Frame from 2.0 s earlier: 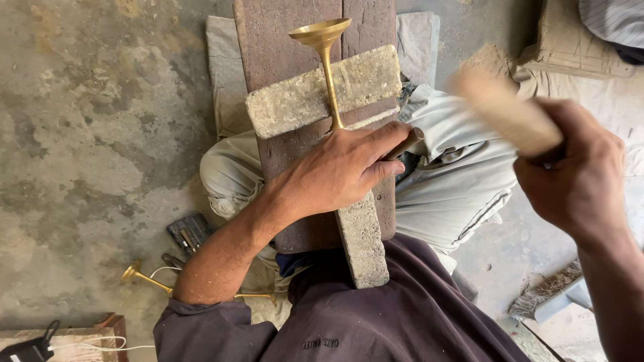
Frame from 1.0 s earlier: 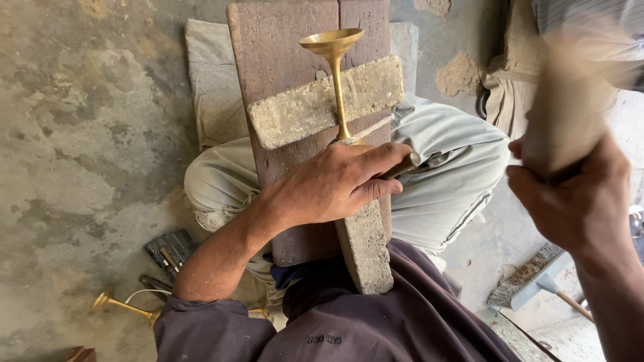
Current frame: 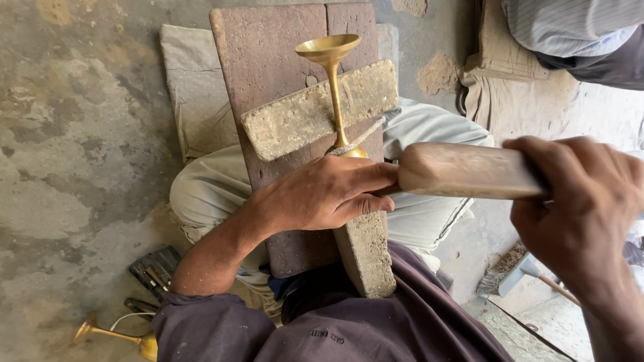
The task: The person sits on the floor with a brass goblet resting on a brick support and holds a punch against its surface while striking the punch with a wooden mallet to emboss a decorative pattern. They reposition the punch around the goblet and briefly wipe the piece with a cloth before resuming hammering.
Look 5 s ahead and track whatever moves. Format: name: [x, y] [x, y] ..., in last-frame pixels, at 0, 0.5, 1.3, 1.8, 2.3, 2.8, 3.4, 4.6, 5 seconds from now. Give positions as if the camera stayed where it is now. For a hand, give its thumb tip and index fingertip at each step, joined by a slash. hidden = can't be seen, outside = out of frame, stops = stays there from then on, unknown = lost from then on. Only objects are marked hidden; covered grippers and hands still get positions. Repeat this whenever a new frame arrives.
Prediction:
wooden mallet stick: [503, 173] [487, 153] [400, 160] [479, 143] [473, 127] [474, 129] [507, 104] [559, 107] [502, 146]
metal punch: [386, 189] [324, 168] [288, 194] [415, 152] [409, 148] [407, 147] [409, 153] [402, 169] [400, 172]
left hand: [387, 213]/[408, 184] [345, 184]/[348, 173] [308, 202]/[290, 185] [421, 181]/[421, 135] [417, 167]/[416, 135] [416, 168]/[408, 149] [414, 177]/[409, 149] [406, 189]/[406, 161] [406, 195]/[411, 160]
right hand: [534, 179]/[519, 148] [443, 199]/[470, 176] [388, 204]/[386, 159] [471, 183]/[477, 145] [499, 142]/[501, 109] [501, 146]/[504, 115] [491, 149]/[499, 110] [516, 165]/[538, 124] [524, 163]/[538, 122]

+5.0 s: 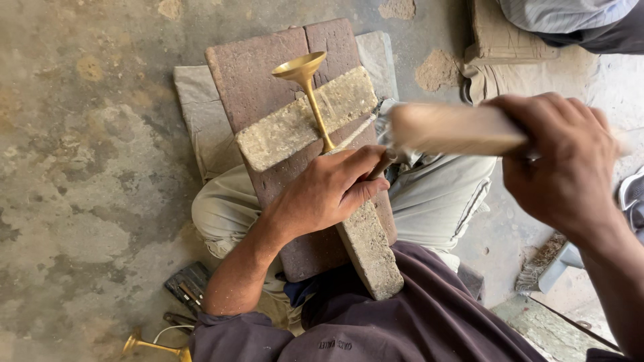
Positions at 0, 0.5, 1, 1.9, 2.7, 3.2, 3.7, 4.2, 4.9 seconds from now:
wooden mallet stick: [488, 131] [455, 165] [405, 195] [395, 196] stops
metal punch: [380, 166] [291, 198] [292, 281] [304, 322] [298, 314] [300, 304] [302, 301] [293, 307] [291, 301]
left hand: [388, 187]/[389, 154] [313, 203]/[304, 190] [310, 281]/[300, 273] [321, 320]/[311, 310] [315, 312]/[305, 302] [317, 303]/[306, 294] [318, 302]/[308, 293] [311, 305]/[301, 296] [310, 301]/[300, 291]
right hand: [502, 143]/[505, 102] [463, 174]/[458, 145] [357, 233]/[340, 223] [352, 266]/[331, 249] [356, 262]/[338, 251] [352, 257]/[337, 247] [356, 261]/[342, 253] [359, 264]/[345, 258] [361, 259]/[348, 249]

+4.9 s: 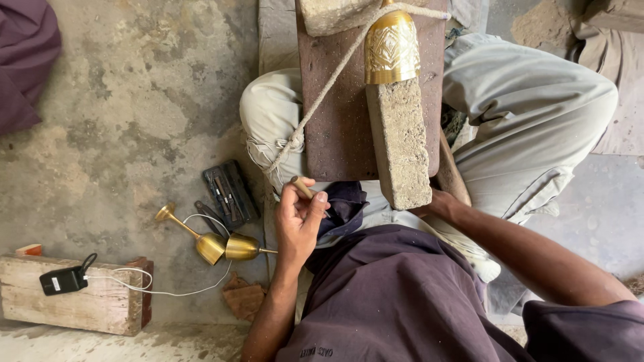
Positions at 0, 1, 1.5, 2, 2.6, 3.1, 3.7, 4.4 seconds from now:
metal punch: [305, 190] [303, 190] [319, 190] [323, 168] hidden hidden [299, 19] hidden
dark purple cloth: [343, 207] [343, 207] [343, 207] [343, 207] [329, 203] [313, 121] outside [417, 138]
left hand: [323, 195]/[316, 185] [320, 197]/[313, 186] [333, 196]/[326, 188] [338, 174]/[331, 167] [322, 211]/[317, 193] [308, 142]/[306, 145] [385, 12]/[393, 34] [524, 194]/[544, 190]
right hand: [390, 202]/[380, 191] [385, 192]/[366, 177] [383, 190]/[363, 178] [399, 187]/[393, 171] [516, 80]/[542, 75] [493, 66]/[526, 48] [492, 60]/[525, 42] [494, 71]/[523, 48]

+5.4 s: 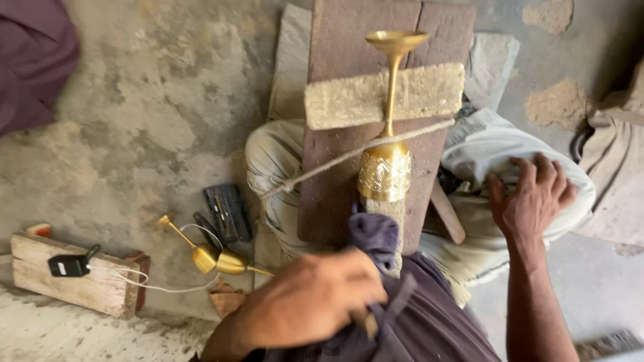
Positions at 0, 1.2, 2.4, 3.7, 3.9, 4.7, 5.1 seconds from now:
wooden mallet stick: [445, 207] [493, 197] [513, 172] [536, 181] [541, 177] [555, 197] [553, 196]
metal punch: [367, 322] [410, 175] [408, 181] [400, 176] [395, 177] [388, 183] [383, 186]
dark purple cloth: [378, 251] hidden hidden hidden hidden [329, 241] [329, 241]
left hand: [358, 301]/[375, 291] [415, 200]/[405, 164] [412, 202]/[411, 169] [401, 204]/[402, 167] [399, 202]/[399, 168] [393, 204]/[394, 170] [388, 206]/[386, 173]
right hand: [486, 171]/[514, 157] [476, 227]/[499, 206] [563, 193]/[579, 160] [565, 191]/[573, 150] [570, 186]/[577, 148] [551, 190]/[561, 153] [546, 187]/[556, 155]

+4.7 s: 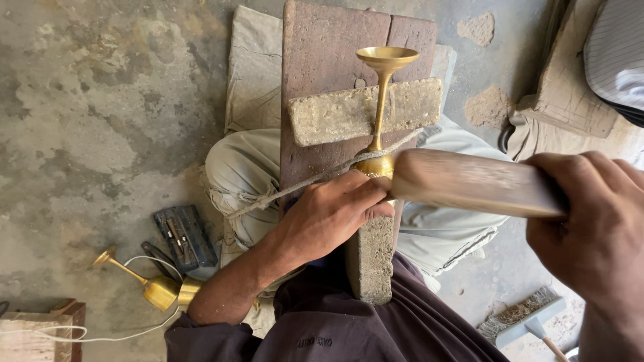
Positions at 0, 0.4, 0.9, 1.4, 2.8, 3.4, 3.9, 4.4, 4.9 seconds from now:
wooden mallet stick: [498, 187] [493, 186] [513, 186] [481, 196] [462, 152] [537, 174] [534, 174] [522, 174] [533, 179]
metal punch: [386, 196] [382, 200] [383, 200] hidden [419, 180] [439, 169] [432, 175] [431, 179] [428, 182]
left hand: [392, 216]/[393, 184] [388, 218]/[386, 187] [382, 220]/[390, 191] [377, 220]/[381, 191] [428, 201]/[431, 161] [439, 191]/[445, 157] [435, 196]/[437, 170] [433, 199]/[435, 174] [429, 204]/[440, 171]
right hand: [531, 192]/[540, 161] [528, 190]/[538, 163] [509, 190]/[522, 161] [509, 193]/[522, 167] [444, 196]/[464, 157] [546, 186]/[566, 154] [549, 181]/[567, 148] [536, 177]/[550, 150] [544, 178]/[564, 148]

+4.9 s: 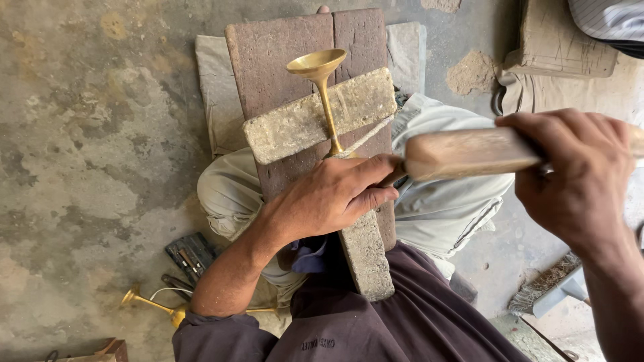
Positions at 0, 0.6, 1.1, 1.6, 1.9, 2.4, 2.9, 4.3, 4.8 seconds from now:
wooden mallet stick: [503, 150] [557, 121] [483, 164] [383, 150] [422, 167] [504, 97] [528, 94] [510, 122] [505, 118]
metal punch: [392, 176] [392, 182] [355, 187] [312, 206] [397, 159] [406, 144] [404, 148] [398, 162] [393, 171]
left hand: [397, 198]/[403, 163] [389, 204]/[398, 174] [363, 209]/[369, 184] [333, 220]/[321, 195] [408, 180]/[395, 152] [411, 166]/[403, 139] [411, 169]/[402, 143] [403, 187]/[396, 165] [398, 195]/[396, 166]
right hand: [514, 146]/[527, 112] [504, 168]/[507, 140] [438, 202]/[462, 161] [366, 189]/[359, 150] [409, 197]/[407, 154] [495, 153]/[508, 118] [505, 147]/[511, 105] [504, 146]/[509, 119] [497, 148]/[502, 113]

